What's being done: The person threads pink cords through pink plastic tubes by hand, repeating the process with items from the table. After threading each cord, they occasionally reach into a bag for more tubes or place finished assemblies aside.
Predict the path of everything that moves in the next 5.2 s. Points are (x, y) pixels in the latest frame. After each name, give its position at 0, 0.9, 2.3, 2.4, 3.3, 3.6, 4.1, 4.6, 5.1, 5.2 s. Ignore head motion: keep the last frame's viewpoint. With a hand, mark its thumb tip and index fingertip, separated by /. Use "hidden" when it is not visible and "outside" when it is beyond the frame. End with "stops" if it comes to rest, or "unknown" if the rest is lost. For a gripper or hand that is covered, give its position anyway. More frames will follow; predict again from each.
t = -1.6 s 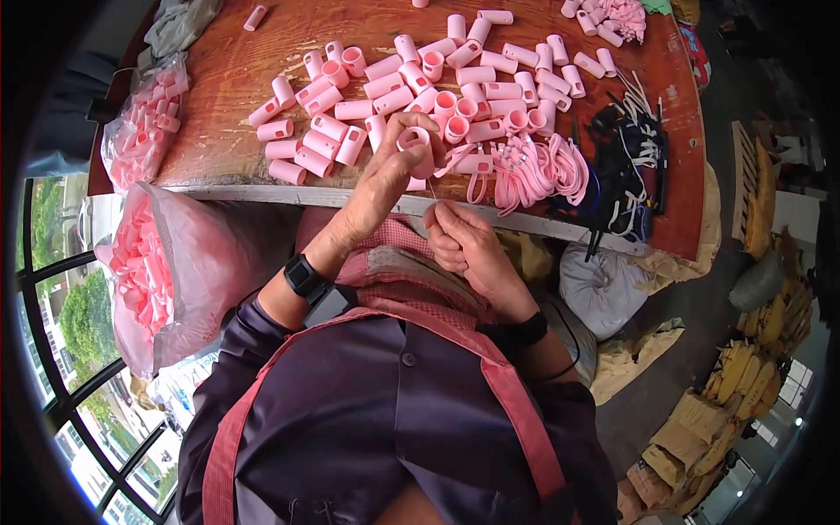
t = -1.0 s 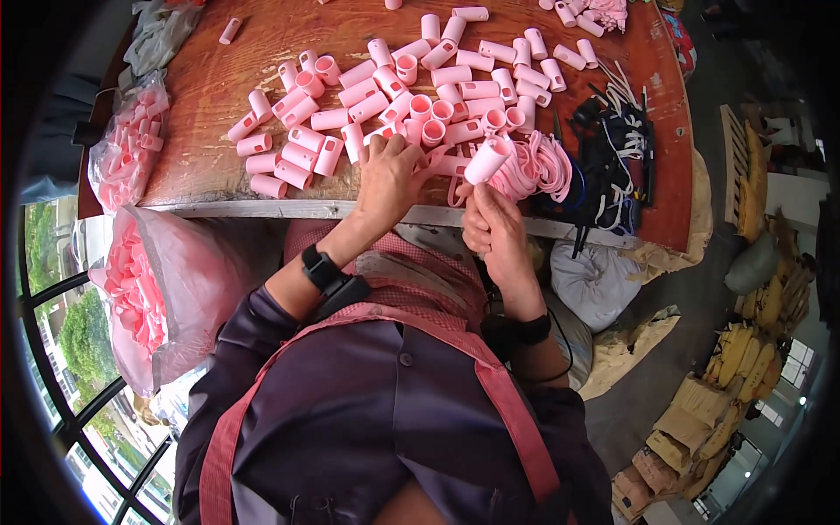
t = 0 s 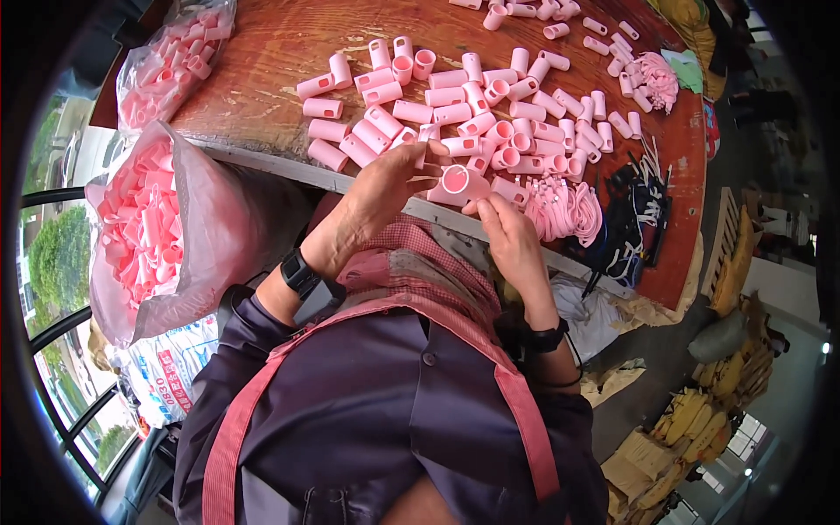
thin metal threading hook: (492, 205) (436, 233) hidden hidden hidden (537, 230) (536, 218) (535, 206) (512, 189) (537, 184)
pink plastic tube: (462, 184) (350, 137) hidden hidden hidden hidden hidden hidden hidden hidden
pink plastic tube: (403, 139) (403, 139) (426, 147) (433, 149) (519, 203) (559, 210) (558, 197) (556, 183) (520, 155) (556, 150)
pink cord loop: (433, 167) (398, 196) hidden hidden hidden hidden hidden hidden hidden hidden
pink cord loop: (507, 213) (507, 213) (507, 213) (507, 213) (509, 209) (510, 207) (509, 198) (508, 186) (478, 188) (487, 184)
left hand: (421, 146)/(445, 158) (320, 83)/(348, 76) (410, 117)/(438, 122) (419, 121)/(444, 126) (519, 192)/(523, 188) (514, 212)/(518, 184) (483, 188)/(483, 174) (506, 184)/(506, 188) (473, 200)/(475, 215) (461, 192)/(467, 210)
right hand: (485, 198)/(475, 206) (459, 242)/(462, 270) unknown

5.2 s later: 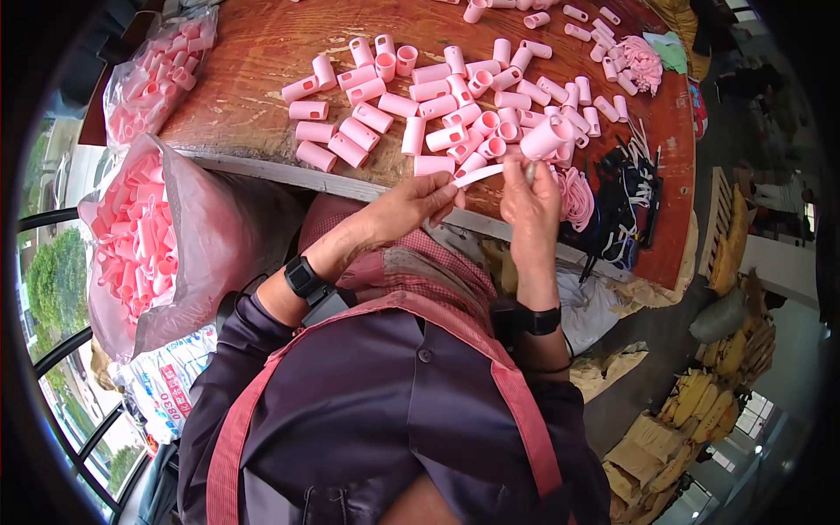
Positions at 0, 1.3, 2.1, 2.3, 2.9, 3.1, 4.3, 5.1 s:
thin metal threading hook: (529, 172) (473, 196) (478, 207) (471, 201) (433, 209) (439, 210) hidden hidden
pink plastic tube: (546, 136) (278, 156) hidden hidden hidden hidden hidden hidden
pink plastic tube: (412, 135) (412, 135) (413, 129) (410, 131) (417, 152) (424, 152) (535, 171) (547, 172)
pink cord loop: (479, 175) (337, 199) hidden hidden hidden hidden hidden hidden
bundle of pink cords: (568, 197) (568, 197) (568, 197) (568, 197) (568, 197) (568, 197) (501, 183) (498, 188)
left hand: (453, 185)/(460, 202) (243, 90)/(275, 79) (415, 144)/(403, 119) (420, 140)/(402, 120) (423, 135)/(428, 128) (427, 140)/(432, 132) (494, 178)/(485, 171) (476, 179)/(473, 180)
right hand: (501, 167)/(494, 169) (477, 205)/(472, 233) (486, 223)/(473, 243) (479, 220)/(466, 241) (448, 235)/(439, 256) (453, 233)/(442, 253) (529, 190)/(521, 196) (533, 192)/(527, 185)

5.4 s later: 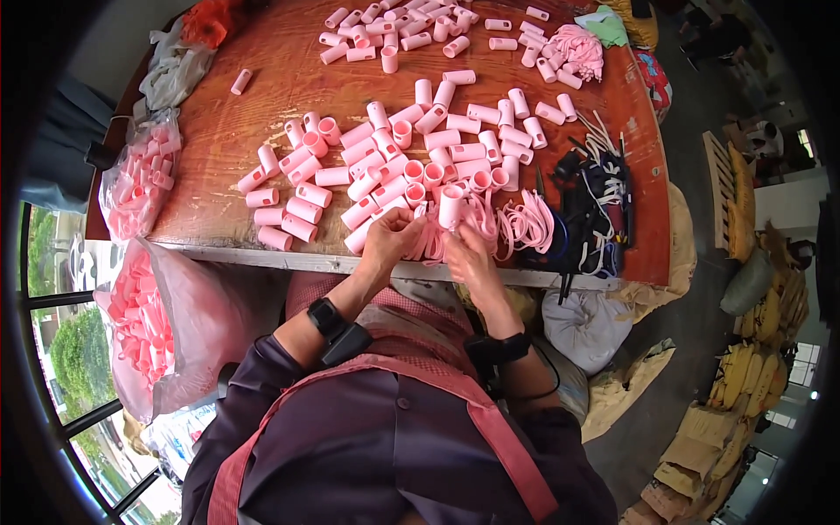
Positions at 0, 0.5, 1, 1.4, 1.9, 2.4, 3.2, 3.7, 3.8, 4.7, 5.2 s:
thin metal threading hook: hidden (453, 222) (472, 226) (430, 213) hidden hidden (384, 283) (397, 244) (396, 247) (369, 271) (405, 268)
pink plastic tube: (451, 207) (453, 192) (471, 194) (433, 176) (363, 251) (355, 248) (264, 219) hidden hidden hidden hidden
pink plastic tube: (361, 236) (361, 236) (361, 236) (361, 236) (361, 236) (361, 236) (361, 236) (361, 236) (361, 236) (344, 223) (396, 239)
pink cord loop: (420, 213) (430, 222) (365, 208) (394, 228) (345, 210) (337, 205) (314, 251) hidden hidden hidden hidden
bundle of pink cords: (453, 230) (471, 230) stops
left hand: (421, 219)/(419, 226) (431, 232)/(429, 234) (369, 204)/(372, 202) (382, 244)/(388, 250) (335, 227)/(355, 224) (326, 216)/(348, 217) (244, 171)/(265, 165) (223, 232)/(212, 222) (324, 241)/(313, 222) (328, 201)/(351, 198) (400, 240)/(404, 222)
right hand: (448, 232)/(446, 236) (438, 221)/(438, 225) (449, 216)/(453, 219) (409, 215)/(408, 221) (386, 263)/(394, 261) (381, 259)/(390, 256) (397, 286)/(406, 308) (408, 255)/(403, 276) (408, 259)/(401, 279) (387, 293)/(385, 312) (411, 273)/(405, 294)

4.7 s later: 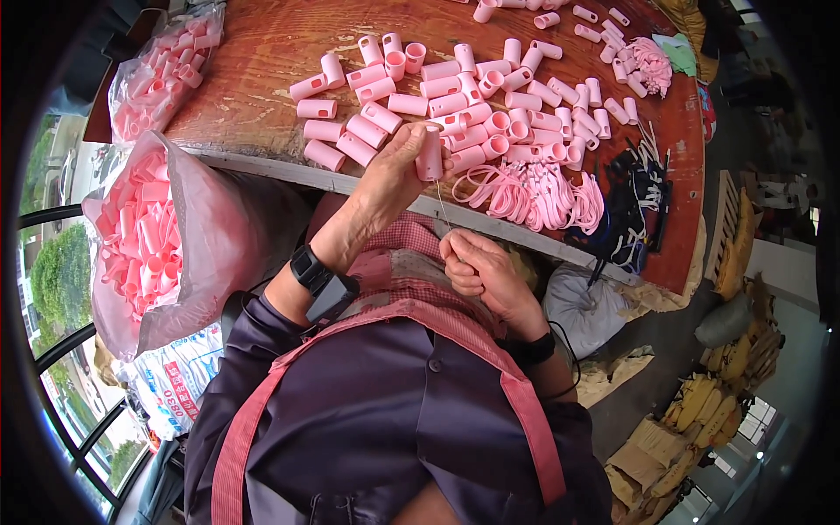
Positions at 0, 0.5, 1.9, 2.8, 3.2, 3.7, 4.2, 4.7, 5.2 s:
thin metal threading hook: (442, 210) (478, 215) hidden (475, 189) (478, 189) (469, 198) (442, 201) (472, 192) (501, 184)
pink plastic tube: (429, 152) (483, 183) (433, 197) (282, 164) hidden hidden hidden hidden hidden
pink plastic tube: (450, 123) (450, 123) (450, 123) (450, 123) (450, 123) (431, 127) (427, 142) (485, 190) (548, 188)
pink cord loop: hidden hidden (428, 136) (338, 202) hidden hidden hidden hidden hidden
left hand: (417, 125)/(438, 130) (488, 185)/(491, 169) (422, 147)/(443, 158) (243, 93)/(284, 86) (388, 122)/(378, 90) (433, 108)/(442, 106) (408, 111)/(438, 119) (493, 182)/(501, 176) (491, 172)/(488, 158)
right hand: (458, 236)/(449, 256) (484, 221)/(472, 242) (462, 208)/(464, 211) (485, 202)/(479, 231) (487, 204)/(477, 226) (482, 215)/(469, 237) (457, 224)/(447, 246) (482, 214)/(469, 231) (542, 209)/(524, 216)

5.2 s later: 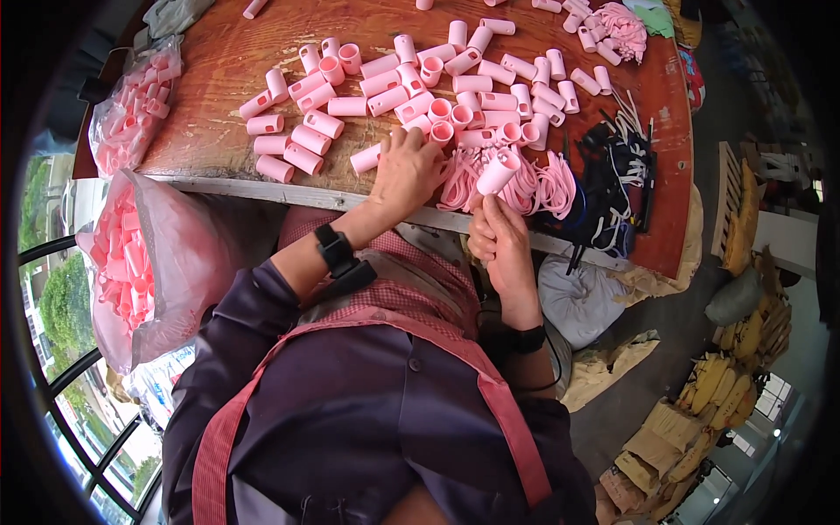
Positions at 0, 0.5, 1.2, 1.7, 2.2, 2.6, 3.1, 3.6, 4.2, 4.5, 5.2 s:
thin metal threading hook: (438, 176) (469, 164) (420, 205) (382, 239) (425, 186) (427, 194) (417, 202) (408, 210) (451, 192) (471, 183) (425, 205)
pink plastic tube: (497, 173) (475, 129) (371, 207) (248, 138) hidden hidden hidden hidden hidden hidden hidden
pink plastic tube: (367, 159) (367, 159) (367, 159) (367, 159) (367, 159) (375, 151) (356, 156) (403, 174) (490, 177) (475, 153) (383, 202)
pink cord loop: (444, 168) (426, 167) (338, 128) (319, 189) hidden hidden hidden hidden hidden hidden hidden
pink cord loop: hidden hidden (373, 185) (373, 185) (373, 185) (373, 185) (373, 185) (408, 177) (438, 172) (434, 190) (361, 159)
left hand: (442, 163)/(438, 149) (413, 177)/(413, 175) (348, 146)/(366, 151) (249, 88)/(267, 80) (123, 162)/(105, 168) (383, 155)/(374, 126) (349, 126)/(380, 134) (402, 162)/(418, 159) (439, 162)/(431, 152) (431, 194)/(431, 196) (375, 164)/(395, 176)
right hand: (493, 198)/(474, 207) (450, 159)/(447, 167) (384, 229)/(387, 244) (402, 249)/(414, 275) (434, 195)/(434, 225) (438, 212)/(428, 235) unknown

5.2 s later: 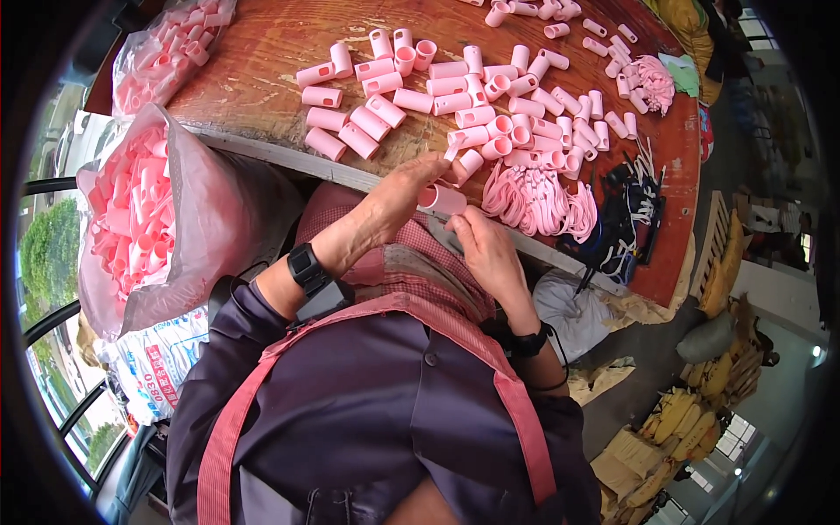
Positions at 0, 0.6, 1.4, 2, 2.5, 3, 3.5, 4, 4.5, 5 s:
thin metal threading hook: (483, 209) (445, 222) (518, 196) (488, 190) (470, 187) (456, 201) (478, 199) (479, 200) (484, 213) (469, 207)
pink plastic tube: (442, 199) (451, 184) hidden hidden hidden hidden hidden hidden hidden hidden
pink plastic tube: (465, 167) (465, 167) (465, 167) (467, 163) (446, 145) (445, 159) (447, 147) (463, 156) (475, 163) (469, 151)
pink cord loop: (450, 155) (459, 124) (183, 202) hidden hidden hidden hidden hidden hidden hidden
left hand: (443, 162)/(458, 177) (436, 105)/(462, 122) (148, 99)/(141, 103) (456, 184)/(464, 154) (447, 141)/(437, 127) (440, 135)/(442, 132) (443, 149)/(446, 131) (455, 158)/(457, 143) (469, 145)/(474, 136) (456, 120)/(481, 138)
right hand: (461, 215)/(463, 218) (457, 232)/(454, 259) (522, 208)/(512, 232) (488, 213)/(472, 230) (470, 209)/(454, 228) (463, 220)/(446, 240) (478, 222)/(458, 239) (479, 222)/(462, 240) (481, 236)/(465, 246) (476, 236)/(462, 251)

